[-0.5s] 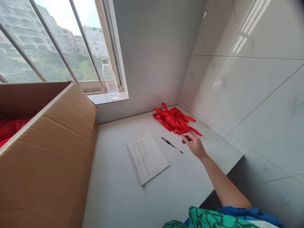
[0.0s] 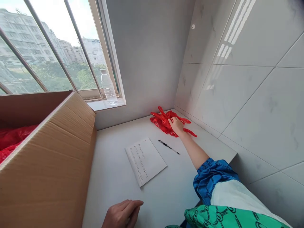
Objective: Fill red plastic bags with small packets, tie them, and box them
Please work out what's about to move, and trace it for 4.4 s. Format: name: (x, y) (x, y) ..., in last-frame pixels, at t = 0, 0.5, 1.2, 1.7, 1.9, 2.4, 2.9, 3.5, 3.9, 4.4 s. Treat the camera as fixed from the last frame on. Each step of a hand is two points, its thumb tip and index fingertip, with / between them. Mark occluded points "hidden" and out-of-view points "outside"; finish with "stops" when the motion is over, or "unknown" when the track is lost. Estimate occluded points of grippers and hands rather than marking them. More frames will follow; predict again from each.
red plastic bag: (167, 122) (173, 117) (141, 160) stops
right hand: (169, 120)/(171, 122) (175, 115)/(174, 114) (148, 156)/(145, 153) (146, 153)/(142, 148) (143, 155)/(139, 147) stops

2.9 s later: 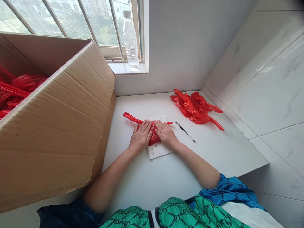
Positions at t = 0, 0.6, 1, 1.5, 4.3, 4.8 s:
right hand: (156, 130)/(153, 122) (156, 130)/(153, 122) (156, 130)/(153, 123) (156, 131)/(152, 123) (163, 136)/(160, 134) (204, 100)/(203, 101)

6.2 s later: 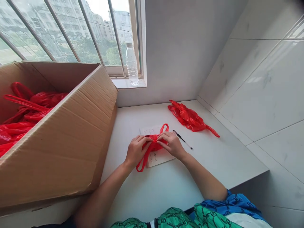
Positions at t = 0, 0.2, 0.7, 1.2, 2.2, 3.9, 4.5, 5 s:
red plastic bag: (154, 143) (154, 142) (152, 139) (158, 139) (154, 152) (150, 153) stops
small red and white packet: hidden hidden hidden hidden hidden (158, 147) (156, 152) (159, 153)
left hand: (150, 142)/(152, 142) (148, 142)/(151, 142) (133, 136)/(134, 133) (139, 136)/(140, 135) (120, 168)/(129, 168) (123, 158)/(132, 158) (124, 157)/(133, 154) (123, 157)/(131, 154)
right hand: (158, 141)/(158, 142) (158, 141)/(158, 142) (175, 132)/(175, 132) (180, 127)/(181, 131) (191, 140)/(183, 128) (160, 152)/(160, 152) (161, 157)/(153, 147) (163, 159)/(157, 150)

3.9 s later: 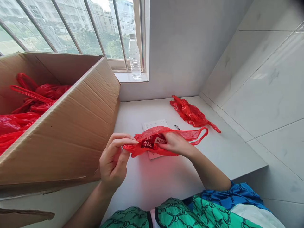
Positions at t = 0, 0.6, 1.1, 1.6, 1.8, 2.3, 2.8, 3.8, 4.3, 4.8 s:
red plastic bag: (153, 143) (152, 144) (151, 144) (152, 144) (151, 144) (156, 144) (160, 139) (156, 136) (157, 137) (157, 140)
small red and white packet: (160, 140) (158, 143) (161, 145) (166, 141) (166, 141) (163, 148) hidden hidden hidden hidden
left hand: (127, 146)/(136, 147) (128, 146)/(136, 144) (126, 146)/(134, 144) (127, 146)/(134, 143) (127, 146)/(134, 144) (125, 146)/(133, 144) (122, 132)/(130, 131) (151, 116)/(157, 111) (154, 116)/(157, 111) (158, 125)/(160, 120)
right hand: (162, 145)/(162, 145) (163, 149)/(155, 140) (165, 150)/(159, 142) (166, 147)/(164, 135) (166, 148)/(164, 136) (186, 146)/(183, 140) (206, 131)/(208, 132) (159, 110)/(149, 113) (158, 117)/(156, 125) (157, 128)/(157, 126)

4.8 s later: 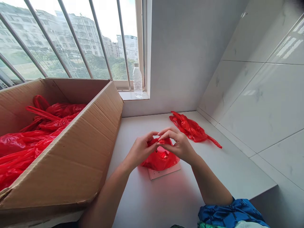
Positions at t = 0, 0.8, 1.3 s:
left hand: (161, 142)/(163, 136) (135, 140)/(134, 137) (156, 153)/(156, 141)
right hand: (160, 144)/(161, 143) (184, 161)/(181, 146) (154, 160)/(155, 140)

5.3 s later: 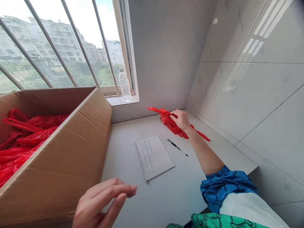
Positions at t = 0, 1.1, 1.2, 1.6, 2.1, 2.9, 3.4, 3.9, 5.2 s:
red plastic bag: (170, 120) (155, 151) (154, 150) (155, 152) (153, 150) (151, 153) (158, 157) (159, 154) (161, 157)
small red and white packet: hidden hidden hidden hidden hidden (159, 150) (160, 150) hidden (154, 155)
left hand: (123, 196)/(135, 195) (151, 152)/(150, 154) (142, 150)/(142, 153) (155, 162)/(153, 151) (128, 147)/(130, 140) (126, 161)/(124, 167) (147, 173)/(139, 183) (152, 170)/(146, 179) (149, 158)/(147, 156)
right hand: (172, 115)/(169, 115) (160, 149)/(161, 151) (165, 145)/(165, 147) (166, 151)/(162, 145) (176, 135)/(176, 135) (165, 165)/(162, 142) (166, 154)/(160, 150) unknown

